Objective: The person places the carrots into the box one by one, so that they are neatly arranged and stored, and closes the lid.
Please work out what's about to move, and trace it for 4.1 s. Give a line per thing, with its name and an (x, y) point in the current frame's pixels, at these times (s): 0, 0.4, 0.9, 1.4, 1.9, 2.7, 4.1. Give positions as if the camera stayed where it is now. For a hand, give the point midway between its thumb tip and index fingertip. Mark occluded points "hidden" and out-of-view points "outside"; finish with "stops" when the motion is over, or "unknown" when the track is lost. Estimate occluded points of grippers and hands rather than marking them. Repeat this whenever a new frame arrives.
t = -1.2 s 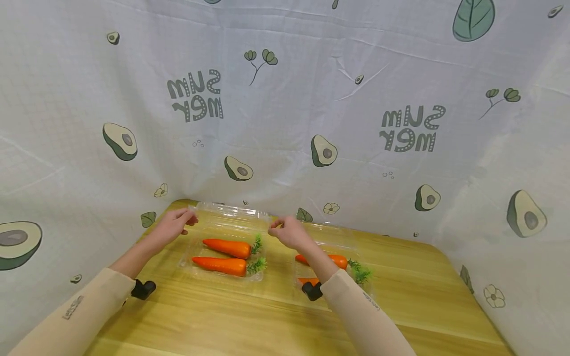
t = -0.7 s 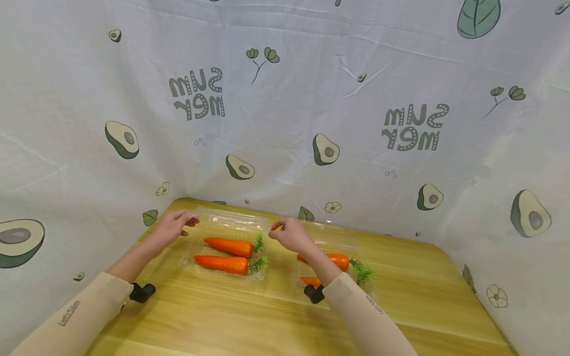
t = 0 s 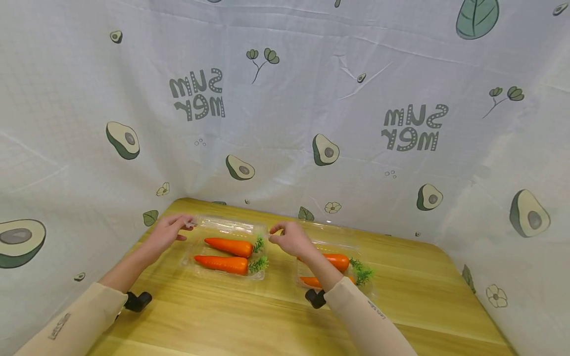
left hand: (201, 219) (198, 220) (198, 226) (198, 232) (198, 236) (199, 245) (195, 264)
right hand: (279, 238) (278, 240) (278, 244) (277, 247) (276, 249) (275, 252) (276, 277)

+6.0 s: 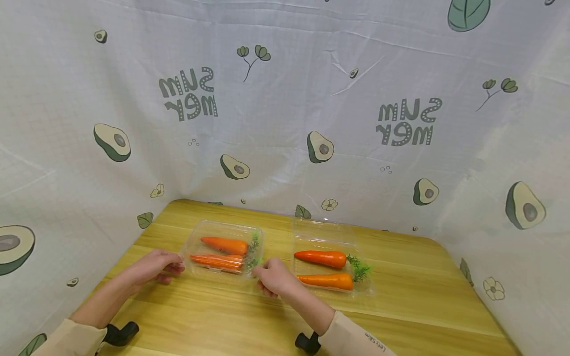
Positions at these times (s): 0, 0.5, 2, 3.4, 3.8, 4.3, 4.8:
left hand: (191, 267) (191, 266) (187, 243) (251, 239) (269, 240) (288, 241) (302, 235)
right hand: (265, 282) (263, 281) (262, 277) (299, 260) (308, 257) (325, 251) (340, 244)

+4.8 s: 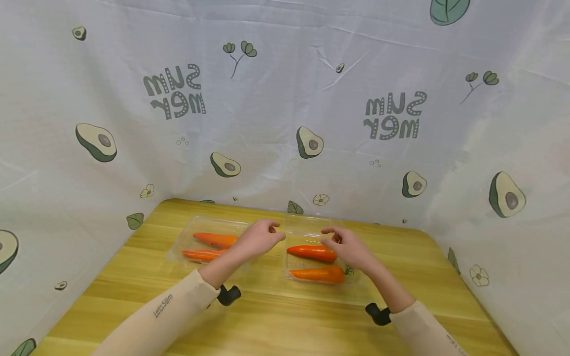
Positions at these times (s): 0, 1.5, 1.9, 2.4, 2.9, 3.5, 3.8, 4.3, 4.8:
clear plastic clamshell box: (319, 251) (319, 251) (319, 251) (321, 251) (321, 251) (321, 250) (321, 249) (320, 241) (319, 239)
left hand: (293, 231) (305, 217) (302, 222) (297, 224) (297, 225) (297, 226) (295, 223) (296, 218) (297, 214)
right hand: (331, 238) (354, 229) (355, 230) (356, 232) (356, 235) (356, 233) (357, 230) (359, 223) (363, 219)

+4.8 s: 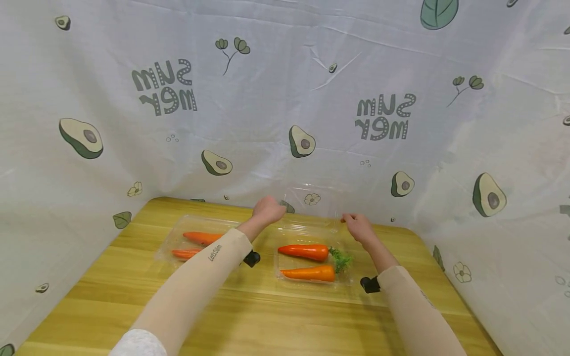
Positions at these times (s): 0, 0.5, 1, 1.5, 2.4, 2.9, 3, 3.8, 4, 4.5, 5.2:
clear plastic clamshell box: (312, 238) (312, 239) (313, 240) (314, 244) (315, 252) (316, 255) stops
left hand: (289, 213) (289, 209) (289, 207) (292, 208) (293, 231) (293, 241) (293, 242) (291, 258) (290, 259) (286, 257) (290, 277)
right hand: (354, 218) (357, 218) (361, 221) (364, 223) (364, 234) (365, 245) (365, 244) (363, 256) (362, 258) (363, 260) (362, 274)

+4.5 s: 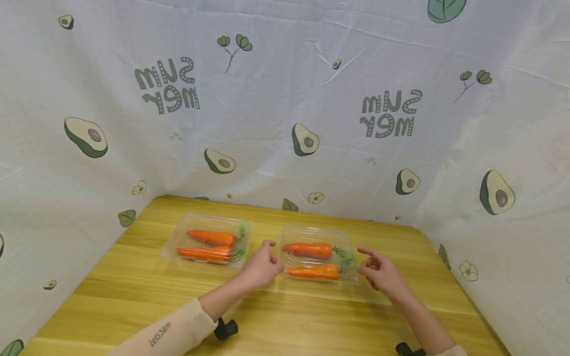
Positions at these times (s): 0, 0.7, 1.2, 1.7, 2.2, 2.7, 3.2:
left hand: (290, 256) (293, 276) stops
right hand: (368, 259) (366, 273) (372, 280) (366, 282) stops

